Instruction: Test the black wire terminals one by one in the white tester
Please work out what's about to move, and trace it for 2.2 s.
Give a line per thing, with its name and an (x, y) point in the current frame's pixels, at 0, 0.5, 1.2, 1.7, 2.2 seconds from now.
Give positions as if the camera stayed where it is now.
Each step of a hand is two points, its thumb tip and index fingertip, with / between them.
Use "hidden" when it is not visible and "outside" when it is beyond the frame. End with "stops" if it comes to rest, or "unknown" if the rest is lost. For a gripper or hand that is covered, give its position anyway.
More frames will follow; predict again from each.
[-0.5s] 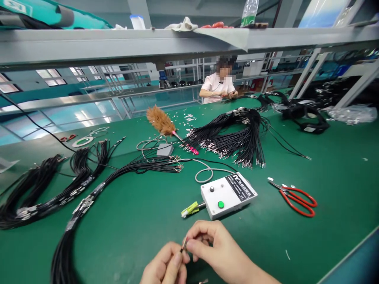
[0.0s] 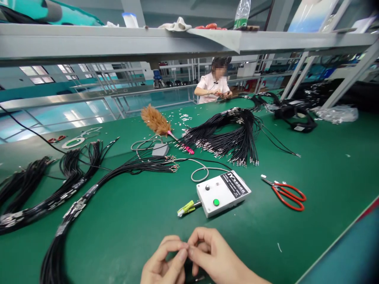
black cable: (186, 252) (187, 249) (170, 227) (171, 215) (174, 214)
right hand: (179, 251)/(189, 255) (199, 240)/(197, 249) (192, 210)/(192, 210) (192, 204)/(194, 211) (203, 205)/(200, 199)

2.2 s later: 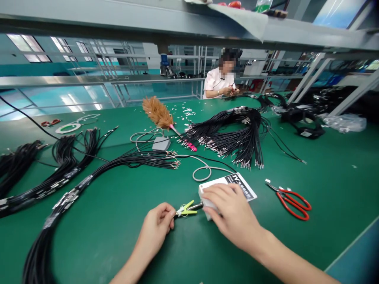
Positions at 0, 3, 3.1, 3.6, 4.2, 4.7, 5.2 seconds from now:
black cable: (175, 216) (117, 222) stops
black cable: hidden (195, 264) (191, 259) (187, 248) (171, 218) (174, 215) (174, 215)
left hand: (179, 209)/(175, 219) (199, 246)/(198, 254) (197, 246)/(196, 255) (190, 241)/(187, 256) (175, 211)/(168, 221) (178, 209)/(172, 219) (179, 209)/(172, 219)
right hand: (206, 208)/(202, 201) (195, 256)/(201, 264) (198, 254)/(201, 262) (194, 243)/(196, 250) (192, 204)/(193, 210) (189, 208)/(191, 210) (231, 225)/(226, 226)

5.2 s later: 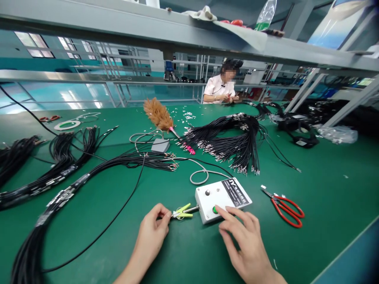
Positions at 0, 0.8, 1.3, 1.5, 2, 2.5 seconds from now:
black cable: (171, 216) (151, 224) (161, 225) (164, 224) (169, 218) (172, 216)
left hand: (176, 210)/(168, 220) (158, 207)/(151, 217) (167, 214)/(160, 225) (170, 213)/(163, 224) (175, 210)/(168, 219) (176, 211)/(169, 219)
right hand: (227, 228)/(221, 230) (217, 224)/(211, 217) (187, 210)/(188, 214) (183, 218)/(187, 213) (188, 210)/(188, 212) (224, 214)/(216, 210)

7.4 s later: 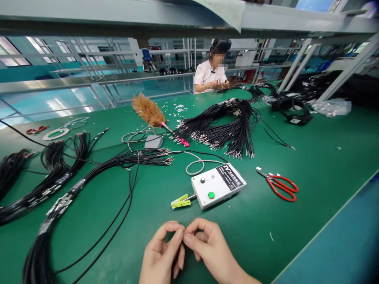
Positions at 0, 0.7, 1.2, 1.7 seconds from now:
black cable: (182, 237) (178, 238) (172, 234) (161, 213)
left hand: (184, 227)/(184, 231) (181, 233)/(182, 245) (177, 226)/(173, 237) (166, 207)/(162, 217)
right hand: (180, 234)/(185, 240) (181, 235)/(189, 244) (184, 224)/(185, 231) (184, 200)/(187, 202)

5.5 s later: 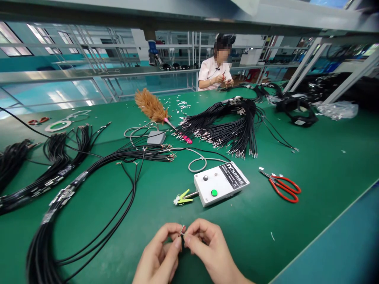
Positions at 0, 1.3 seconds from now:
black cable: (182, 237) (170, 216)
left hand: (185, 234)/(185, 235) (173, 208)/(169, 219)
right hand: (183, 237)/(186, 244) (187, 202)/(186, 195)

